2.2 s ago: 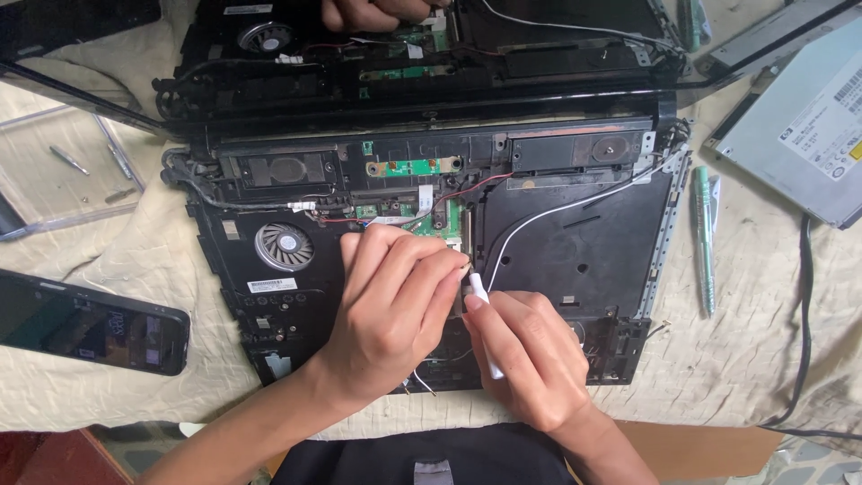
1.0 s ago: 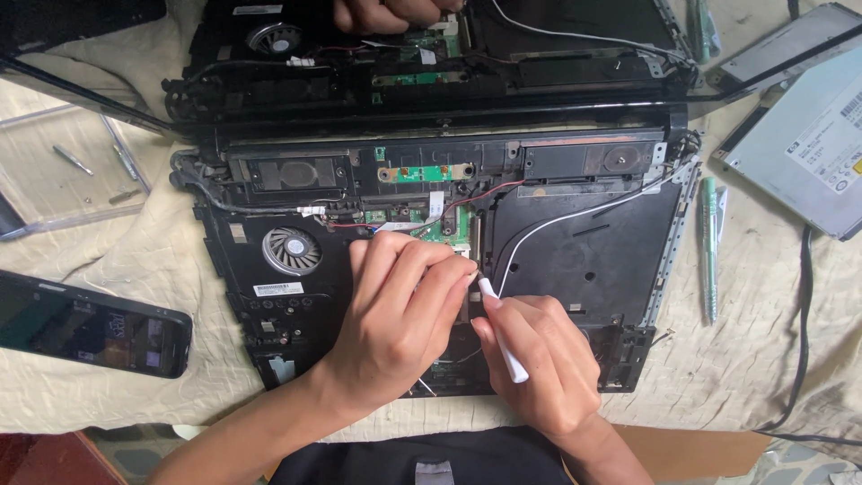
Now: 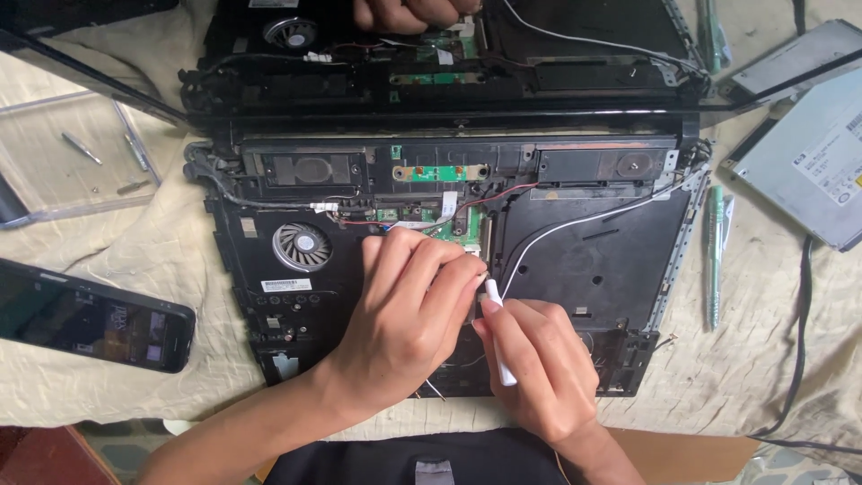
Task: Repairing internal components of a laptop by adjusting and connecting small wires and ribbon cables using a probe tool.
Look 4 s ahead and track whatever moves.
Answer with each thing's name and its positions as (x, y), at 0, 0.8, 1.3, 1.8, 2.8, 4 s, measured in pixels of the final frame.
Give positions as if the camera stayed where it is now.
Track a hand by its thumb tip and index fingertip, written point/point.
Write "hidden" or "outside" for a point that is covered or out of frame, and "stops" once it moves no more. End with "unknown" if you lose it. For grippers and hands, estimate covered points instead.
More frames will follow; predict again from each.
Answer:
white probe tool: (498, 327) (506, 326) (511, 327) (512, 328) (518, 325) (519, 329)
left hand: (468, 262)/(473, 274) (483, 281)/(483, 273) (488, 275)/(486, 271) stops
right hand: (484, 322)/(494, 305) (493, 322)/(500, 304) (494, 322)/(503, 303) (501, 328)/(508, 306) stops

